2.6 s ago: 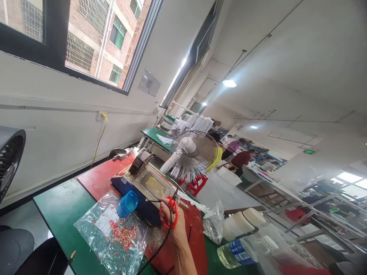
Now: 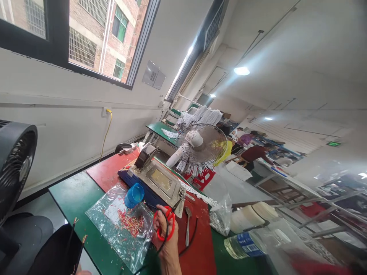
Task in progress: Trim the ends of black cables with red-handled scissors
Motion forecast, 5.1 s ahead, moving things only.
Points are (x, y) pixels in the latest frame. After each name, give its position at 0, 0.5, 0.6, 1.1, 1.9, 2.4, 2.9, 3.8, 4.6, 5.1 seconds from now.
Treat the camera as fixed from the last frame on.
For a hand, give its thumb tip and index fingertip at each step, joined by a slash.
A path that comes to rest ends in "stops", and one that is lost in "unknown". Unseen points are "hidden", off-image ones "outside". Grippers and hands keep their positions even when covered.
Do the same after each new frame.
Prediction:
red-handled scissors: (167, 222) (218, 260) (222, 272) outside (145, 266) outside outside (136, 274) stops
black cable: (158, 251) (177, 274) outside outside stops
black cable with two stripped ends: hidden hidden hidden (103, 267) (109, 255) (111, 251) (115, 246) (111, 255) (116, 262) (115, 263)
right hand: (157, 212)/(155, 207) (210, 254)/(208, 246) (222, 272)/(218, 267) outside/(142, 265) (142, 254)/(131, 263) outside outside (125, 264)/outside (131, 257)/outside (132, 263)/outside

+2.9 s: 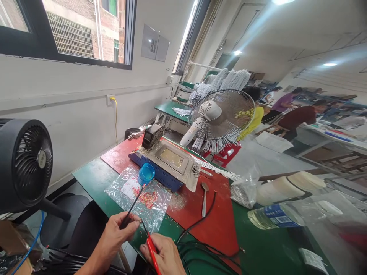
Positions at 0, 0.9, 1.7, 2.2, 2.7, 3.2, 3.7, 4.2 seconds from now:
red-handled scissors: (150, 246) (148, 238) (148, 237) (149, 237) (147, 240) (147, 241) stops
black cable with two stripped ends: (127, 216) (124, 223) (128, 228) (128, 229) (125, 228) (124, 226) stops
left hand: (142, 219)/(139, 225) (137, 229)/(134, 237) (136, 232)/(135, 243) (135, 232)/(134, 245) (135, 231)/(134, 244) (134, 231)/(133, 242) (134, 233)/(135, 239) (134, 233)/(135, 239)
right hand: (140, 244)/(155, 254) (136, 230)/(139, 241) (139, 225)/(139, 238) (141, 229)/(140, 238) (138, 232)/(138, 243) (140, 232)/(138, 244) (139, 231)/(138, 246) (141, 229)/(137, 247)

